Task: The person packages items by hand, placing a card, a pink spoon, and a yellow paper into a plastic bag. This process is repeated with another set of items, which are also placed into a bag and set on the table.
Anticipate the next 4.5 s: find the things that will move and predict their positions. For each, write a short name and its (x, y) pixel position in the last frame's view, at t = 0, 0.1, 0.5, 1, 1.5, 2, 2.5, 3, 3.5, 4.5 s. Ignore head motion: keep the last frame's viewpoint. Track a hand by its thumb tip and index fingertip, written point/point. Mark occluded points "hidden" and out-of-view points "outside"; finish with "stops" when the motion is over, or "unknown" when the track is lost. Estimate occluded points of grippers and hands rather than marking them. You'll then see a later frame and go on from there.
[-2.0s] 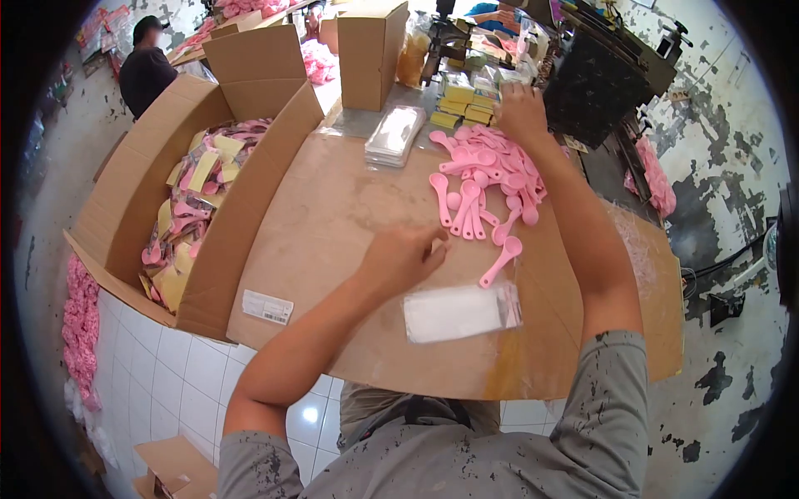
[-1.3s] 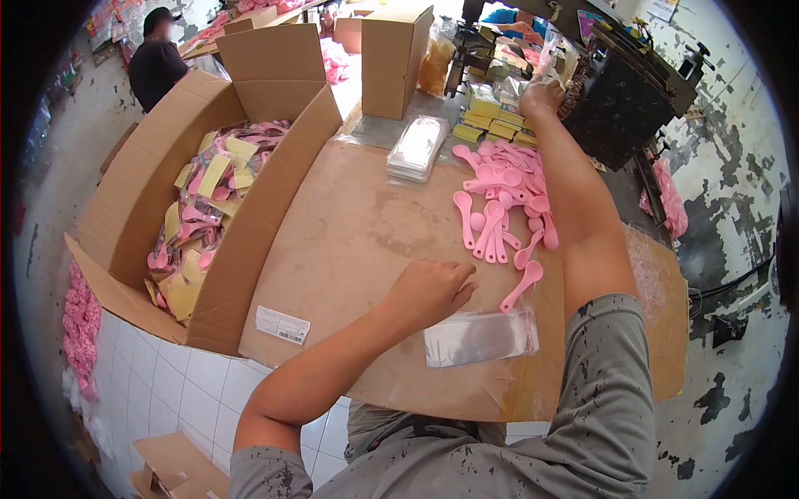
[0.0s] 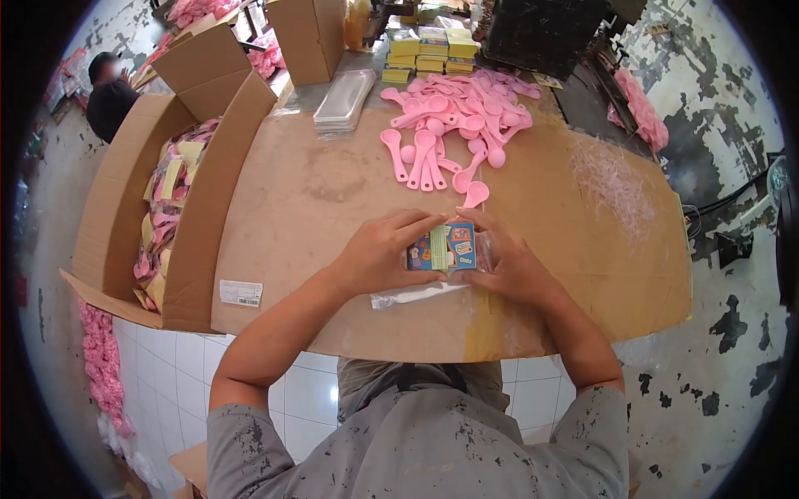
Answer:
banded stack of blue cards: (441, 247) (441, 248) (441, 241) (438, 246) (433, 243) (397, 212) (349, 172) (337, 169) stops
small stack of blue cards: hidden hidden hidden hidden (458, 257) (528, 228) (535, 238) (524, 237) stops
blue card with yellow back: hidden hidden hidden hidden hidden hidden hidden hidden (546, 221) (482, 218)
left hand: (436, 278)/(446, 219) (435, 280)/(446, 221) (428, 276)/(441, 212) (427, 284)/(436, 223) (423, 285)/(430, 223) (388, 248)/(391, 196) (344, 202)/(338, 157) (429, 257)/(429, 226) (438, 259)/(435, 242) (442, 239)/(436, 197)
right hand: (463, 280)/(462, 212) (464, 279)/(464, 210) (466, 269)/(470, 208) (466, 277)/(469, 218) (478, 271)/(480, 234) (558, 241)/(569, 212) (556, 258)/(563, 232) (556, 232)/(558, 214) (563, 219)/(565, 206) (501, 223)/(495, 198)

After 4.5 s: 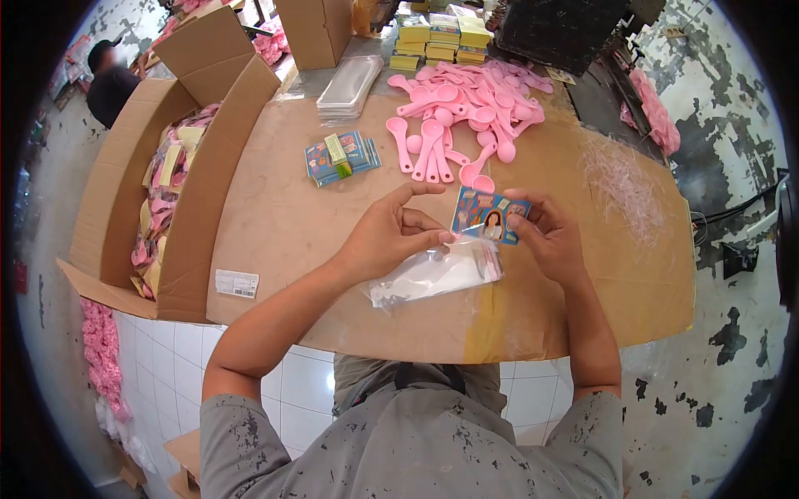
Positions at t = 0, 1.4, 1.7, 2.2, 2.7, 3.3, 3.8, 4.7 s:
blue card with yellow back: (489, 216) (431, 260) (431, 260) (427, 273) (421, 290) (448, 273) (428, 289) (443, 251)
pink plastic spoon: (479, 191) (486, 200) (500, 201) (470, 216) (412, 298) (410, 306) (409, 312) (439, 281)
clear plastic bag: (439, 258) (431, 260) (431, 260) (433, 265) (420, 285) (447, 267) (430, 282) (443, 243)
left hand: (446, 237)/(442, 191) (449, 250)/(456, 223) (448, 247)/(458, 219) (448, 249)/(459, 230) (449, 257)/(468, 234) (436, 238)/(456, 204) (443, 250)/(455, 211) (429, 214)/(434, 189)
right hand: (510, 221)/(505, 195) (490, 191)/(501, 151) (508, 180)/(516, 149) (486, 198)/(496, 168) (466, 253)/(459, 242) (482, 207)/(484, 188) (472, 205)/(467, 192) (492, 239)/(486, 207)

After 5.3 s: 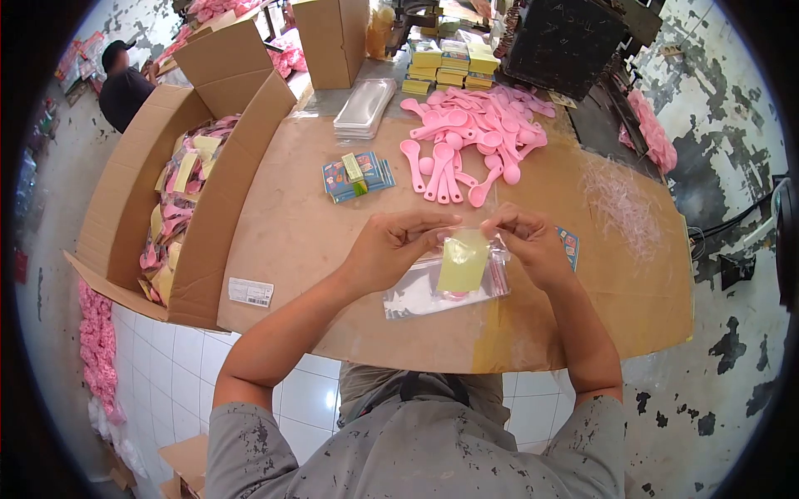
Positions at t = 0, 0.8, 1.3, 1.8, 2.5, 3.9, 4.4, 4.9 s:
blue card with yellow back: (463, 263) (462, 253) (353, 119) hidden hidden hidden hidden hidden
blue card with yellow back: hidden hidden hidden hidden (499, 286) (467, 246) (437, 266) (436, 265)
pink plastic spoon: (457, 291) (457, 288) (393, 137) hidden hidden hidden hidden hidden
pink plastic spoon: (484, 187) (484, 187) (484, 187) (484, 187) (484, 187) (484, 187) (485, 188) (484, 239)
clear plastic bag: (463, 262) (462, 255) (353, 119) hidden hidden hidden hidden hidden
clear plastic bag: hidden hidden hidden (448, 282) (446, 280) (454, 260) (445, 256) (443, 261)
left hand: (443, 237)/(455, 221) (440, 234)/(450, 219) (334, 148)/(343, 141) (451, 264)/(448, 242) (444, 252)/(442, 247) (453, 249)/(458, 219) (447, 242)/(452, 214) (449, 243)/(457, 221)
right hand: (492, 235)/(482, 227) (478, 260)/(470, 228) (529, 223)/(522, 198) (563, 246)/(569, 233) (509, 285)/(506, 278) (495, 237)/(489, 221) (499, 194)/(492, 177) (505, 241)/(489, 229)

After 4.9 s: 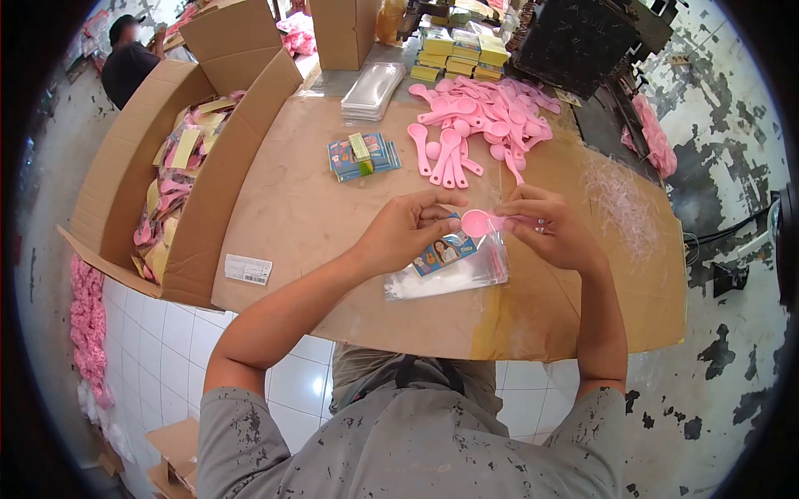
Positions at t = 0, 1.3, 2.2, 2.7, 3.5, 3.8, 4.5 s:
blue card with yellow back: (442, 247) (460, 243) (450, 276) (449, 289) (466, 257) (467, 251) (474, 246)
pink plastic spoon: (492, 223) (463, 237) (433, 298) (429, 311) (461, 284) (462, 280) (467, 275)
clear plastic bag: (449, 243) (466, 233) (449, 271) (450, 287) (469, 252) (469, 247) (476, 246)
left hand: (456, 225)/(464, 205) (468, 242)/(485, 206) (462, 247)/(475, 209) (462, 259)/(476, 219) (463, 221)/(469, 208) (459, 215)/(468, 202) (450, 221)/(463, 211)
right hand: (512, 227)/(497, 214) (502, 208)/(498, 191) (509, 204)/(512, 194) (485, 225)/(487, 218) (600, 212)/(602, 189) (487, 232)/(480, 215) (504, 226)/(494, 216)

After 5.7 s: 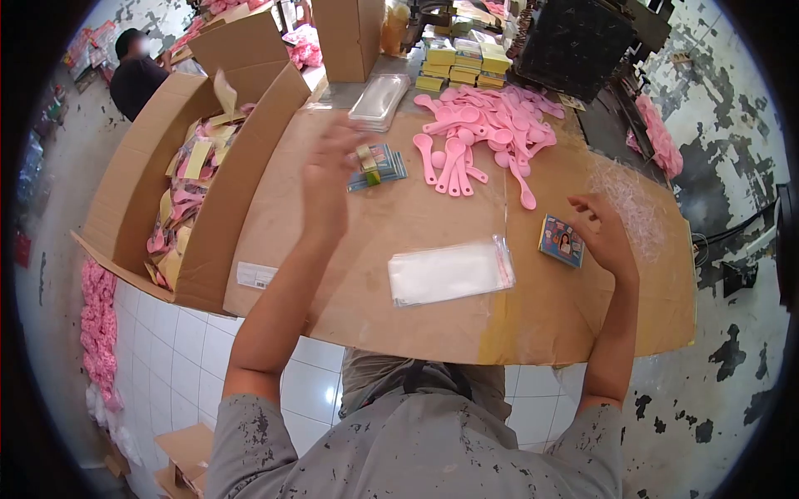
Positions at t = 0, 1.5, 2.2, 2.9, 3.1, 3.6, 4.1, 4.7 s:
blue card with yellow back: hidden (497, 280) (514, 221) (449, 253) (445, 256) (446, 256) (434, 284) (462, 275)
pink plastic spoon: (522, 186) (522, 186) (522, 186) (522, 186) (523, 189) (505, 199) (470, 234) (471, 265)
clear plastic bag: hidden (422, 274) (439, 265) (447, 257) (446, 259) (448, 256) (442, 275) (466, 268)
thin stack of clear plastic bags: (451, 271) (420, 280) (415, 286) stops
left hand: (343, 132)/(354, 117) (444, 250)/(446, 235) (456, 234)/(458, 209) (462, 239)/(466, 209) (460, 237)/(467, 216) (462, 236)/(468, 216) (466, 235)/(478, 227) (465, 237)/(483, 211)
right hand: (574, 220)/(573, 200) (506, 276)/(502, 268) (527, 216)/(524, 205) (485, 245)/(482, 236) (523, 181)/(525, 176) (501, 200)/(497, 170) (525, 204)/(478, 184) (503, 247)/(497, 237)

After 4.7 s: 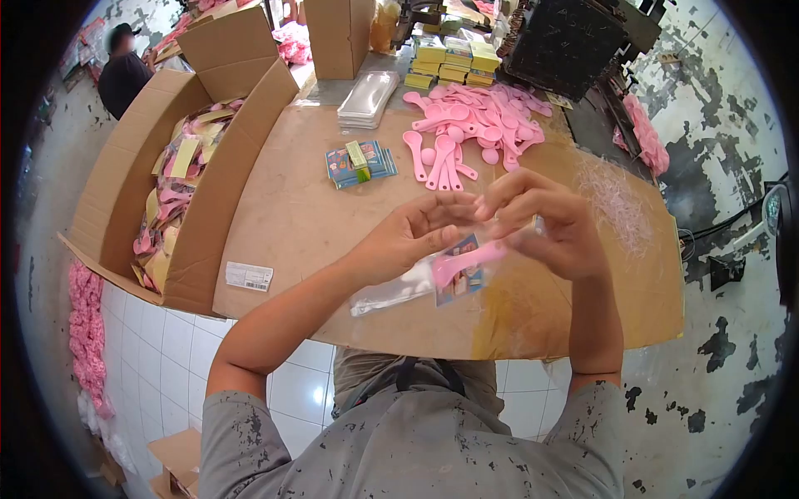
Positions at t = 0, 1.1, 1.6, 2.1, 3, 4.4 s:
blue card with yellow back: (458, 271) (435, 293) (445, 268) (455, 259) (466, 259) (235, 79)
pink plastic spoon: (468, 261) hidden (454, 242) (461, 232) (473, 229) hidden
clear plastic bag: (462, 263) (439, 286) (447, 259) (456, 250) (467, 255) (235, 79)
left hand: (460, 233)/(477, 207) (462, 255)/(469, 207) (453, 228)/(462, 200) (452, 218)/(459, 214) (450, 225)/(461, 215) (261, 107)/(277, 93)
right hand: (500, 242)/(495, 232) (484, 205)/(487, 192) (643, 222)/(646, 203) (489, 237)/(481, 214) (497, 230)/(488, 221) (500, 223)/(490, 205)

